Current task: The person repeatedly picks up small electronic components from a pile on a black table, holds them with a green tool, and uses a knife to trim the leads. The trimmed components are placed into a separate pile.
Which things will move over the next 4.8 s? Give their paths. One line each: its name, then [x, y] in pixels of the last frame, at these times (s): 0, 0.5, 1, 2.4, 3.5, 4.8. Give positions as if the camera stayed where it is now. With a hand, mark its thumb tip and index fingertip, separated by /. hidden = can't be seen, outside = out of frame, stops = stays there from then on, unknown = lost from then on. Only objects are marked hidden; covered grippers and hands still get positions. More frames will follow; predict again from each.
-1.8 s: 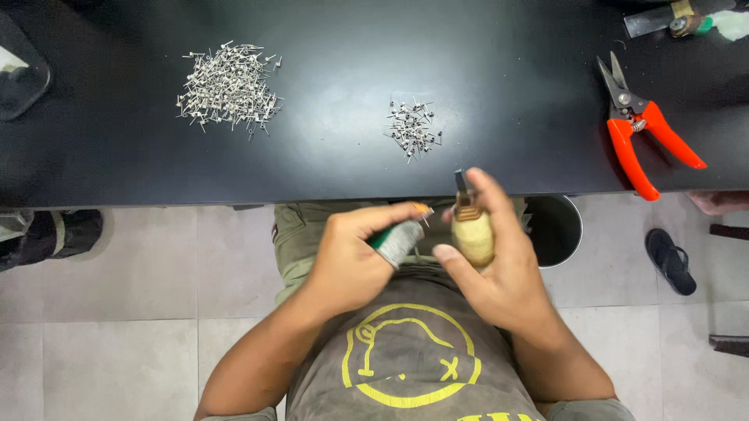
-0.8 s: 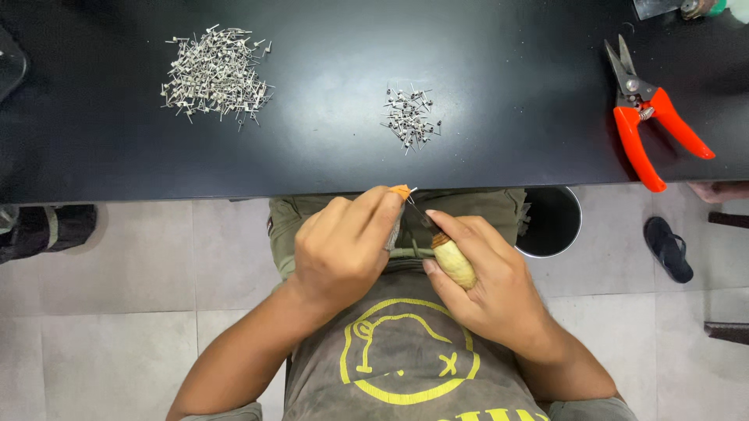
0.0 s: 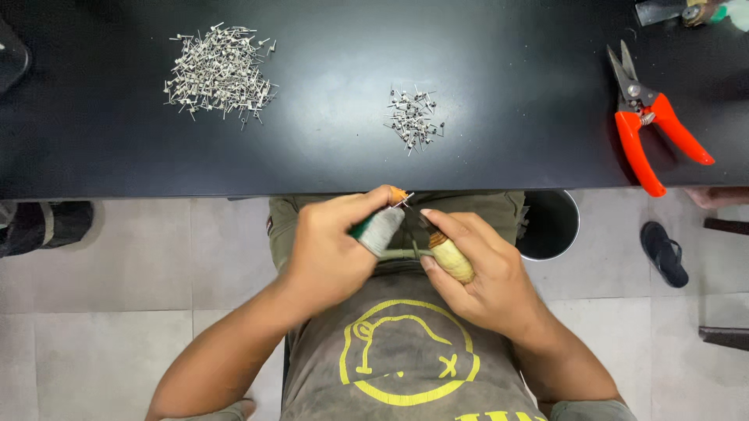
knife with pale wrapped handle: [441, 244] [440, 249] [444, 261] [514, 187] [446, 241] [445, 243]
green holder tool: [364, 227] [364, 218] [367, 222] [413, 235] [373, 218] [370, 224]
small electronic component with leads: hidden hidden hidden [451, 220] [411, 194] [411, 199]
left hand: [400, 217]/[414, 198] [393, 216]/[398, 189] [362, 233]/[407, 204] [435, 230]/[447, 217] [406, 216]/[411, 192] [397, 205]/[409, 188]
right hand: [425, 256]/[424, 212] [428, 265]/[426, 220] [432, 275]/[422, 229] [457, 216]/[474, 180] [430, 258]/[432, 210] [430, 256]/[431, 211]

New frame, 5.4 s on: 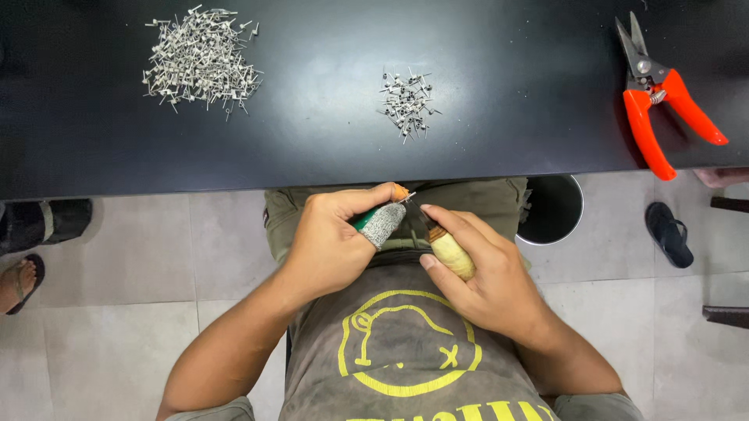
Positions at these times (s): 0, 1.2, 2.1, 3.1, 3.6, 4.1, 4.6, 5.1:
knife with pale wrapped handle: [441, 240] [443, 245] [461, 300] [434, 100] [532, 168] [504, 193] [484, 221] [448, 237]
green holder tool: [366, 218] [381, 241] [381, 323] [197, 109] [393, 240] [397, 232] [394, 253] [365, 217]
small electronic component with leads: [408, 198] [399, 208] [394, 327] hidden hidden hidden hidden hidden
small electronic component with leads: hidden hidden hidden hidden [449, 205] [437, 215] [434, 239] [401, 188]
left hand: [398, 216]/[405, 188] [388, 210]/[394, 199] [379, 330]/[370, 333] [212, 101]/[195, 45] [428, 224]/[440, 209] [425, 232]/[437, 212] [421, 252]/[442, 228] [400, 212]/[403, 187]
right hand: [428, 258]/[428, 210] [431, 259]/[427, 217] [459, 295]/[442, 289] [438, 116]/[432, 96] [467, 202]/[492, 154] [436, 214]/[457, 187] [439, 240]/[452, 209] [430, 255]/[435, 202]

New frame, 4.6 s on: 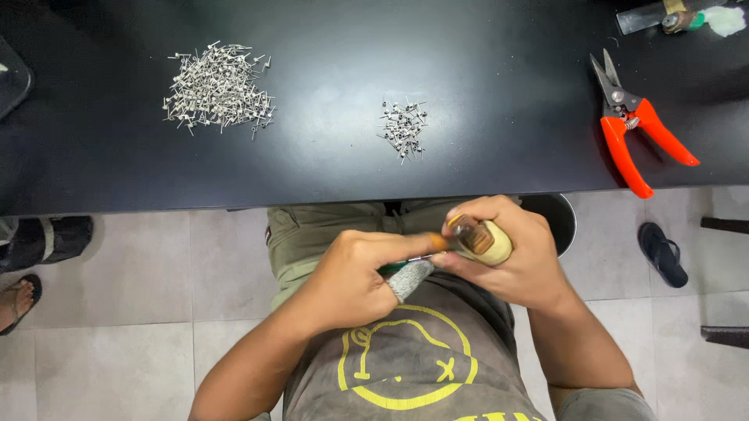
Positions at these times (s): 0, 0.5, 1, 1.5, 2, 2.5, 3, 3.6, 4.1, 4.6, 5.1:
knife with pale wrapped handle: [477, 237] [445, 253] [440, 254] [437, 251] [435, 252] [438, 258] [449, 251] [443, 258] [435, 257] [460, 304] [446, 304]
green holder tool: [394, 267] [367, 233] [371, 237] [359, 234] [360, 232] [362, 230] [369, 239] [373, 250] [376, 279] [380, 324] [375, 323]
small electronic component with leads: [432, 254] [400, 207] [408, 213] [401, 210] [403, 207] [403, 210] [401, 207] [394, 223] [393, 217] [394, 328] [386, 326]
left hand: [419, 266]/[438, 243] [400, 229]/[402, 206] [404, 233]/[406, 208] [389, 223]/[403, 208] [390, 223]/[402, 208] [393, 227]/[398, 199] [396, 223]/[402, 205] [394, 241]/[383, 209] [389, 230]/[390, 217] [385, 336]/[382, 338] [380, 331]/[378, 338]
right hand: [436, 255]/[448, 226] [428, 269]/[432, 219] [423, 270]/[424, 222] [424, 263]/[421, 220] [422, 264]/[422, 225] [427, 275]/[423, 228] [435, 269]/[433, 221] [434, 272]/[425, 230] [438, 266]/[424, 228] [465, 299]/[444, 291] [463, 303]/[427, 298]

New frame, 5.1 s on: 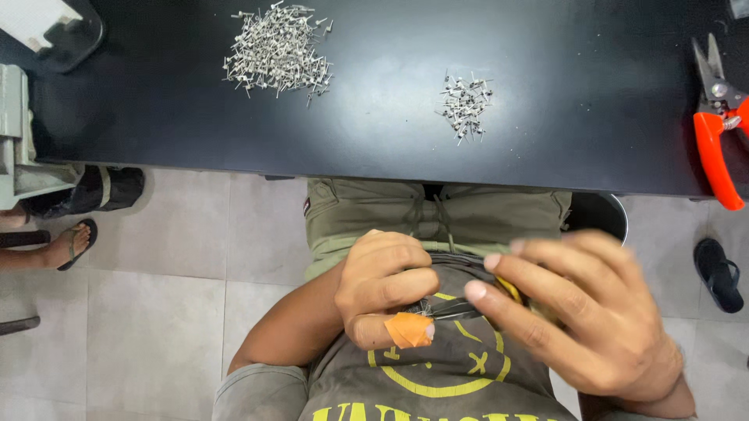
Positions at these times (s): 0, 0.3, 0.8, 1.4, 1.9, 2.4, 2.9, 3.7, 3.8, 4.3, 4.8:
knife with pale wrapped handle: [494, 298] [490, 298] [528, 272] [482, 122] [600, 76] [564, 199] [499, 242] [490, 247] stops
green holder tool: [418, 308] [417, 307] [416, 298] [267, 86] [441, 212] [457, 237] [418, 215] [407, 215] [405, 215] [410, 213] [414, 210]
small electronic component with leads: hidden hidden hidden hidden hidden [496, 222] [462, 191] stops
left hand: [422, 317]/[419, 323] [420, 324]/[415, 326] [410, 321]/[408, 316] [281, 71]/[278, 29] [464, 205]/[481, 175] [474, 227]/[501, 214] [455, 213]/[465, 192] [426, 200]/[453, 183] [449, 215]/[463, 195] [443, 197]/[459, 189] [450, 211]/[463, 186]
right hand: [514, 300]/[474, 289] [502, 296]/[477, 290] [506, 276]/[494, 261] [487, 141]/[482, 123] [517, 107]/[548, 70] [492, 223]/[517, 191] [480, 255]/[495, 200] [476, 255]/[480, 211] [473, 255]/[479, 212] [474, 257]/[480, 211] [477, 262]/[481, 212]

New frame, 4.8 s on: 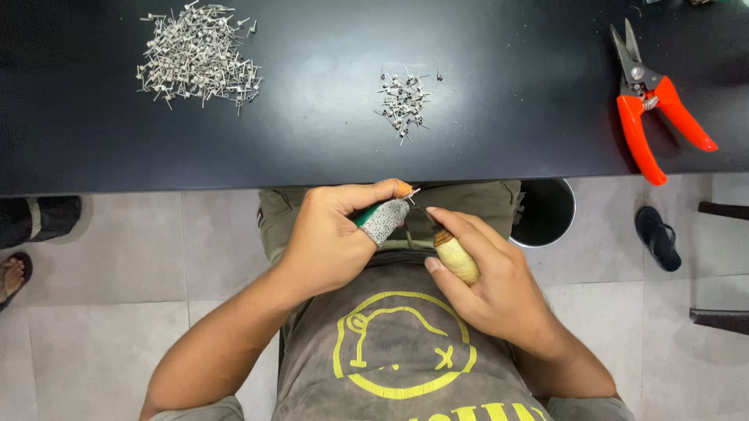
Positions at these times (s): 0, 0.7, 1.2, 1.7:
green holder tool: [365, 215] [362, 225] [378, 231] hidden
small electronic component with leads: [412, 194] [397, 188] [406, 201] [397, 200]
left hand: [401, 213]/[411, 186] [394, 207]/[389, 182] [386, 213]/[402, 209] [393, 220]/[394, 205]

